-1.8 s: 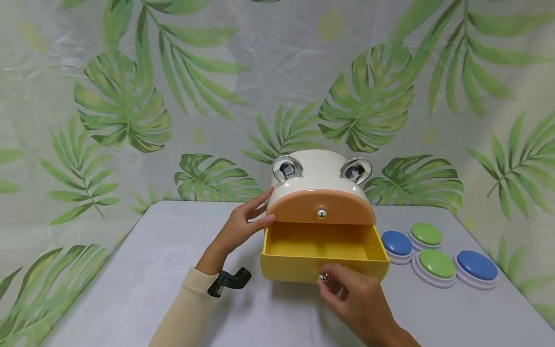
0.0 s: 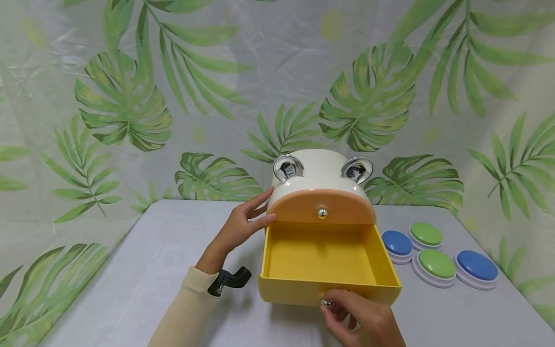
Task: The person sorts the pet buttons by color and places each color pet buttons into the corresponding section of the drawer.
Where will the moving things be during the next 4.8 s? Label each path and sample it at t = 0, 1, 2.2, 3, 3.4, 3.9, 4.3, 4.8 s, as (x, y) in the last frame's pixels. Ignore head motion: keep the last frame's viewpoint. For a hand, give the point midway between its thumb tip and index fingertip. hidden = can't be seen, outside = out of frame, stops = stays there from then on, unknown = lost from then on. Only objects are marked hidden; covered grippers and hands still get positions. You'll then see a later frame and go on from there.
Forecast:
right hand: (324, 306) (325, 307) (400, 251) (434, 223) (447, 219) (445, 225) (441, 232) (437, 241)

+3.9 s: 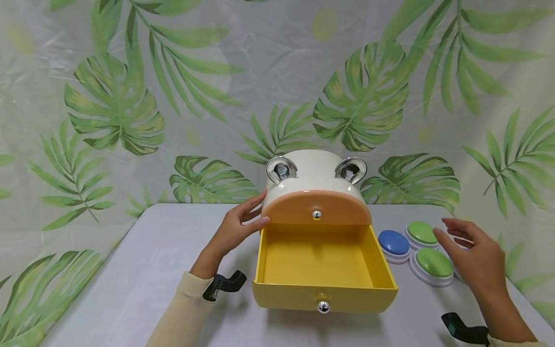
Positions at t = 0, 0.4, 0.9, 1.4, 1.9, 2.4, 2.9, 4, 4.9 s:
green pet button: (433, 266) (433, 266) (433, 266) (433, 266) (432, 264) (430, 265) (430, 264) (431, 245) (421, 231)
right hand: (441, 224) (437, 231) (434, 240) (428, 247) (424, 252) (421, 257) (422, 255) (420, 235) (410, 219)

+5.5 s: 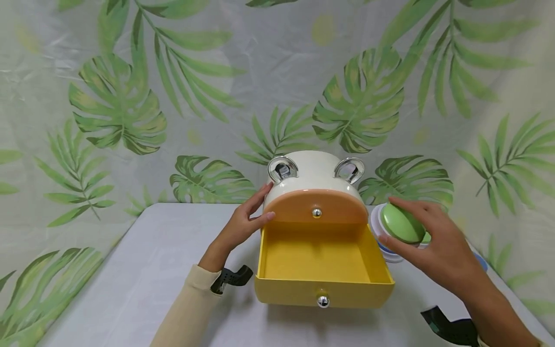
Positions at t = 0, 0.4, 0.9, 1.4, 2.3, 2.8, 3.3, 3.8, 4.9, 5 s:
green pet button: (399, 226) (370, 231) (344, 239) (324, 246) (299, 253) (299, 258) (300, 262) (299, 262) stops
right hand: (386, 218) (359, 227) (334, 234) (313, 245) (291, 252) (290, 256) (292, 259) stops

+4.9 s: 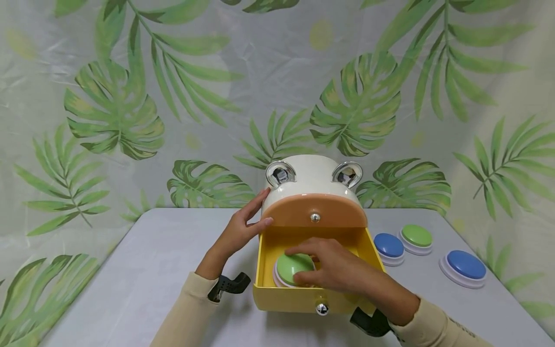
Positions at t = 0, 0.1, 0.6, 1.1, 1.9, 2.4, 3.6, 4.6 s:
right hand: (291, 264) (293, 262) (302, 256) (321, 258) (353, 241) (375, 231) (410, 207) (418, 206)

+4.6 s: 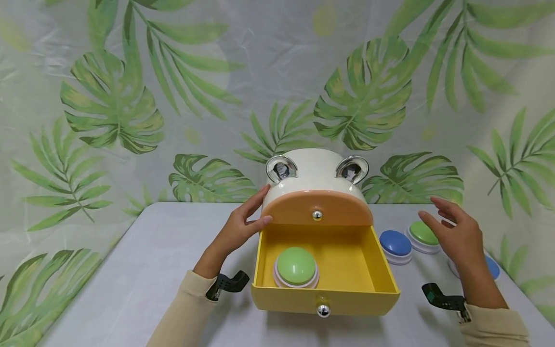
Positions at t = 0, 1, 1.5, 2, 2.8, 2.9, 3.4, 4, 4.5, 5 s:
right hand: (428, 204) (430, 216) (429, 223) (425, 227) (422, 229) (422, 229) (421, 230) (420, 230) (421, 230) (424, 226)

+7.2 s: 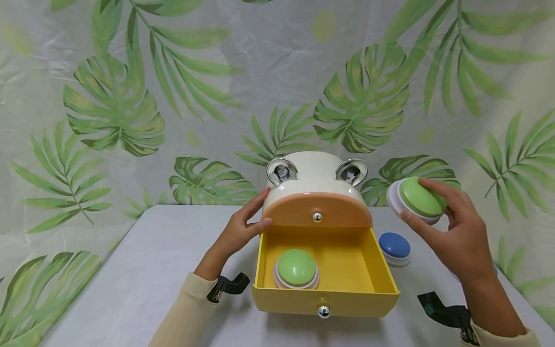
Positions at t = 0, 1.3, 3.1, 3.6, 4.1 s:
green pet button: (418, 201) (378, 224) (348, 252) (345, 254) (344, 256)
right hand: (414, 197) (374, 224) (341, 248) (339, 254) (338, 256)

